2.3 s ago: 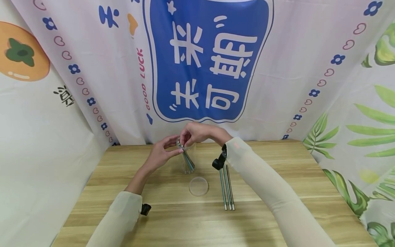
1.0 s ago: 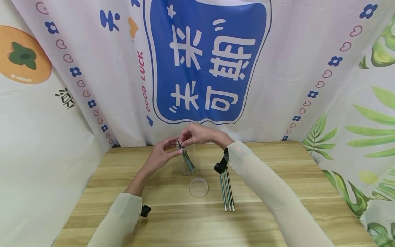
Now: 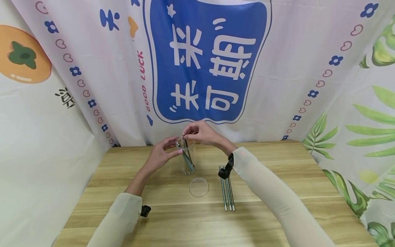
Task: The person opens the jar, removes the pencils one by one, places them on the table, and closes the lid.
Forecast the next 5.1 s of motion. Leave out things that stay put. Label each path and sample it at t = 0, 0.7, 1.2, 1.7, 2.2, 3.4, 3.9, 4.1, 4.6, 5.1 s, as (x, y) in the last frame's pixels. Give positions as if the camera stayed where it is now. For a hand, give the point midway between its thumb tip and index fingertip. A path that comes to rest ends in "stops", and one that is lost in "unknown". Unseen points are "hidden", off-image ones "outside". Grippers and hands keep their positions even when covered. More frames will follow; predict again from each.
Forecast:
dark striped pencil: (188, 150) (189, 145) (191, 137) (195, 126) (205, 121) (227, 156) (232, 171) (234, 175) (235, 181) (235, 183)
right hand: (178, 137) (182, 131) (186, 123) (197, 108) (210, 102) (224, 133) (227, 148) (228, 152) (229, 158) (229, 160)

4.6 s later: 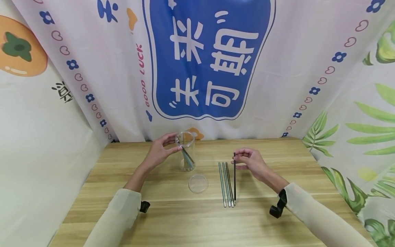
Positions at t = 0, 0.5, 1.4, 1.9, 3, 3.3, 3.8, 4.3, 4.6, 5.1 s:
right hand: (229, 155) (229, 157) (229, 158) (226, 161) (225, 165) (224, 165) (220, 157) (207, 147) (200, 141) (189, 137)

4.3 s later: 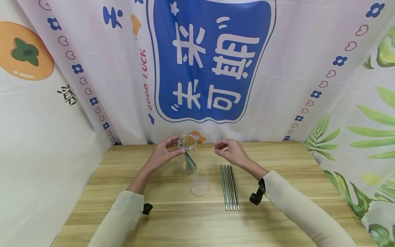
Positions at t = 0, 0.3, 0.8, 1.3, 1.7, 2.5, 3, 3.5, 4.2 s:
right hand: (209, 149) (202, 144) (191, 140) (183, 139) (179, 141) (177, 145) (177, 145) (177, 146) (178, 143)

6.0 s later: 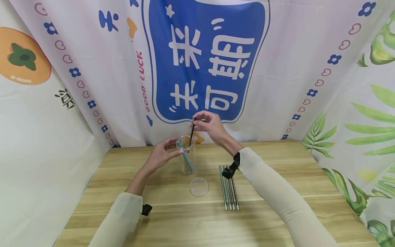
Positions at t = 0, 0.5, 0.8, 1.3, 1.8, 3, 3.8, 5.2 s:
black patterned pencil: (191, 135) (195, 129) (198, 126) (204, 124) (213, 134) (235, 165) (242, 182) (239, 184)
right hand: (188, 120) (195, 112) (201, 109) (211, 105) (217, 113) (230, 145) (234, 159) (232, 163)

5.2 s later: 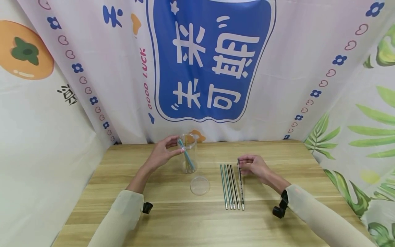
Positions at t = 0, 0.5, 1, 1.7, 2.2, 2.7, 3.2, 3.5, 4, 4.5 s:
right hand: (234, 162) (232, 164) (230, 167) (229, 168) (229, 163) (221, 154) (213, 147) (206, 144) (195, 138) (184, 136)

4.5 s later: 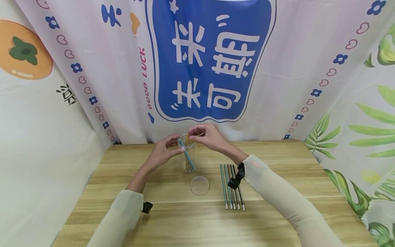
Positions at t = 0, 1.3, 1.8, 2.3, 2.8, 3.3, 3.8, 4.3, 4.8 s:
gray-green pencil: hidden hidden hidden hidden (187, 156) (188, 156) (188, 153) (188, 148) (191, 141)
right hand: (184, 136) (177, 142) (177, 142) (177, 143) (176, 144) (176, 143) (177, 139) (181, 134) (188, 125)

